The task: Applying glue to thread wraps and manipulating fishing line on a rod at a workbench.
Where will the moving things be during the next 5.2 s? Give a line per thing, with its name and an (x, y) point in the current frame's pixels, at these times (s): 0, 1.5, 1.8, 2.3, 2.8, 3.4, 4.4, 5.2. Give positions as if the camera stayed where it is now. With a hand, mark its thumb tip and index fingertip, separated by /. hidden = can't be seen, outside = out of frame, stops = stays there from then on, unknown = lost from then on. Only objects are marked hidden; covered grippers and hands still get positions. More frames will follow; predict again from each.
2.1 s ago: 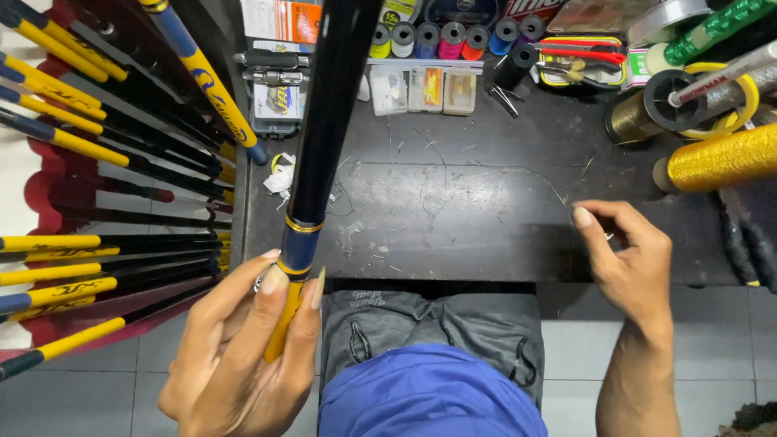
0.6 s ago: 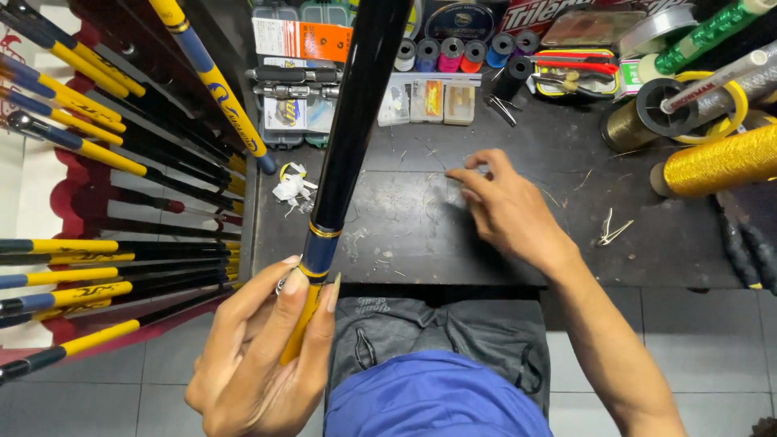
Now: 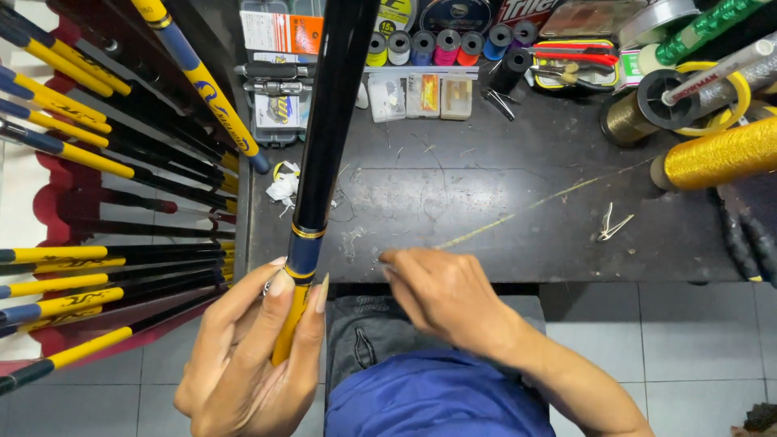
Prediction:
black, blue and yellow fishing rod: (305, 250) (281, 248) (284, 250) (296, 243) (385, 237) (457, 230) (487, 222) (493, 217)
strand of gold thread: (510, 217) (532, 307) (541, 310) (552, 314) (565, 189) (602, 163) (564, 241) (559, 236)
left hand: (318, 282)/(283, 278) (299, 282)/(260, 278) (302, 283)/(264, 278) (310, 278)/(276, 273) (382, 284)/(363, 265) (456, 280)/(438, 254) (512, 290)/(462, 249) (528, 311)/(468, 239)
right hand: (391, 273)/(389, 260) (402, 421)/(350, 414) (388, 429)/(340, 421) outside/(374, 430) (462, 330)/(427, 279) (527, 266)/(499, 274) (461, 366)/(481, 353) (495, 431)/(524, 389)

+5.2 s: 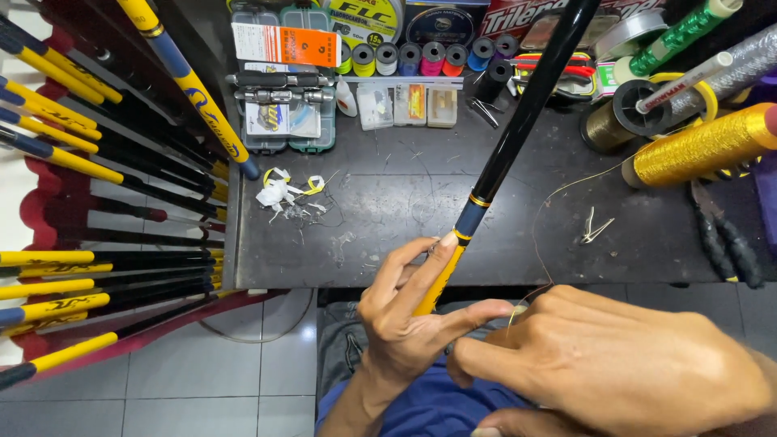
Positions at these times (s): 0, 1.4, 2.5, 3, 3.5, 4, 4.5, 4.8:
black, blue and yellow fishing rod: (471, 217) (462, 215) (463, 212) (471, 213) (456, 215) (436, 215) (430, 216) (429, 215)
strand of gold thread: (537, 237) (584, 248) (615, 213) (608, 207) (538, 254) (517, 282) (523, 300) (516, 262)
left hand: (506, 308)/(447, 238) (454, 259)/(441, 239) (455, 258)/(442, 236) (460, 258)/(449, 237) (447, 258)/(435, 236) (428, 258)/(417, 241) (424, 260)/(410, 242) (423, 259)/(408, 241)
right hand: (476, 427)/(505, 385) (561, 316)/(488, 265) (627, 282)/(551, 224) (608, 276)/(551, 207) (519, 330)/(479, 289) (431, 392)/(401, 383) (347, 409)/(355, 403) (413, 413)/(382, 382)

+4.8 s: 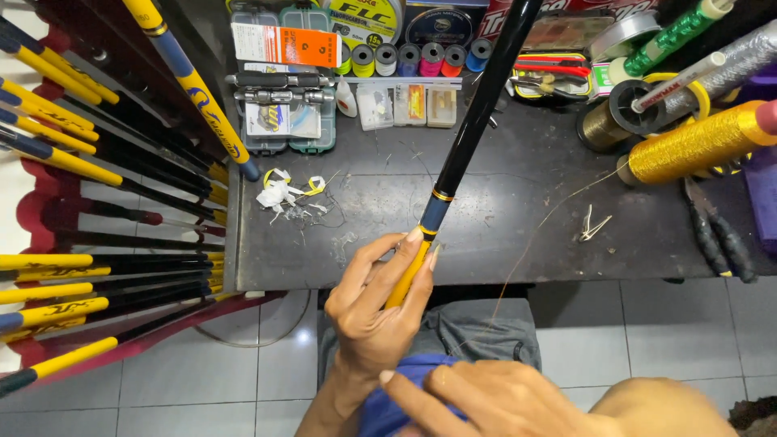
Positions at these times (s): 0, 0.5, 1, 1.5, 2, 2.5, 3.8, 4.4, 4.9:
black, blue and yellow fishing rod: (435, 212) (458, 212) (465, 209) (487, 222) (523, 213) (496, 205) (425, 199) (382, 198) (367, 199)
strand of gold thread: (522, 257) (599, 166) (561, 226) (536, 236) (545, 242) (516, 262) (520, 204) (498, 225) (499, 223)
left hand: (428, 256)/(415, 238) (447, 255)/(439, 237) (454, 253)/(445, 233) (485, 271)/(465, 243) (526, 267)/(499, 236) (484, 249)/(477, 228) (423, 243)/(409, 223) (390, 245)/(368, 226) (380, 243)/(353, 225)
right hand: (422, 410)/(390, 379) (630, 268)/(547, 180) (595, 297)/(512, 249) (562, 364)/(563, 351) (577, 360)/(591, 347) (552, 329)/(546, 288) (550, 177)/(540, 200) (581, 150)/(612, 188) (596, 146)/(627, 185)

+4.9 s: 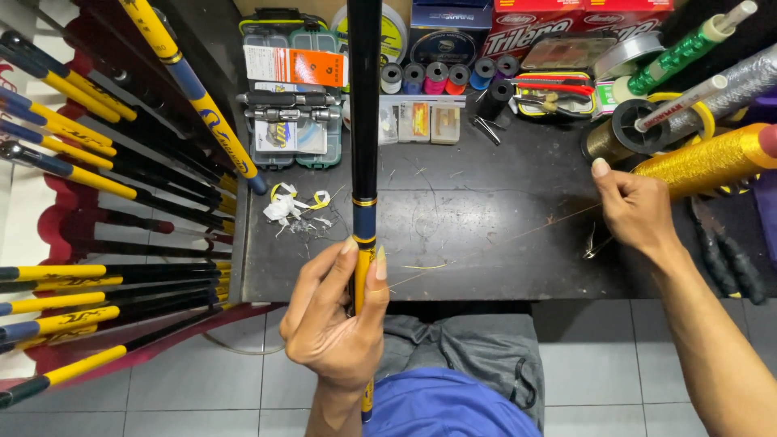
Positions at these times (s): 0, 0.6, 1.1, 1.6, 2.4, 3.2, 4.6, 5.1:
black, blue and yellow fishing rod: (364, 221) (316, 228) (319, 231) (326, 225) (266, 217) (245, 215) (252, 214) (217, 226)
strand of gold thread: (498, 243) (482, 247) (401, 298) (371, 294) (388, 269) (442, 238) (474, 235) (456, 224)
left hand: (377, 264)/(350, 247) (340, 260)/(306, 257) (340, 270)/(305, 262) (343, 270)/(309, 259) (291, 260)/(254, 254) (274, 249)/(235, 250) (275, 253)/(240, 249) (242, 267)/(203, 264)
right hand: (597, 166)/(629, 205) (608, 171)/(638, 212) (556, 188)/(549, 185) (379, 308)/(376, 286) (474, 264)/(468, 268) (603, 202)/(602, 203) unknown

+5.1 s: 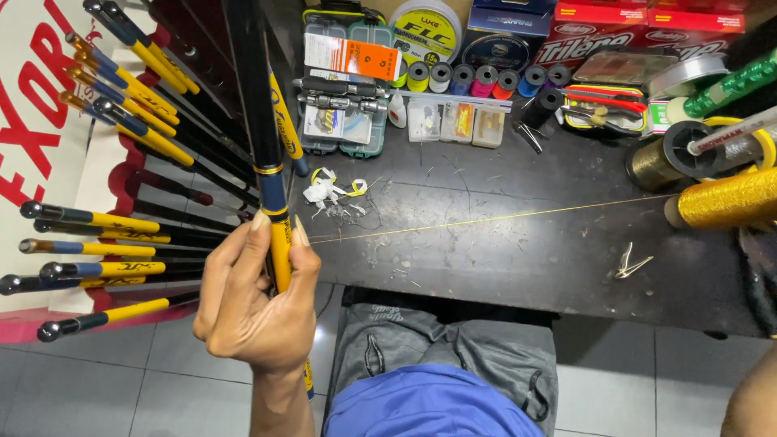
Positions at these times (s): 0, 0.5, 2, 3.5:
black, blue and yellow fishing rod: (273, 192) (234, 211) (456, 220) (479, 215)
strand of gold thread: (498, 217) (419, 231) (515, 201) (487, 283)
left hand: (290, 233)/(258, 224) (261, 251)/(222, 247) (435, 257)/(431, 239) (505, 308)/(450, 236)

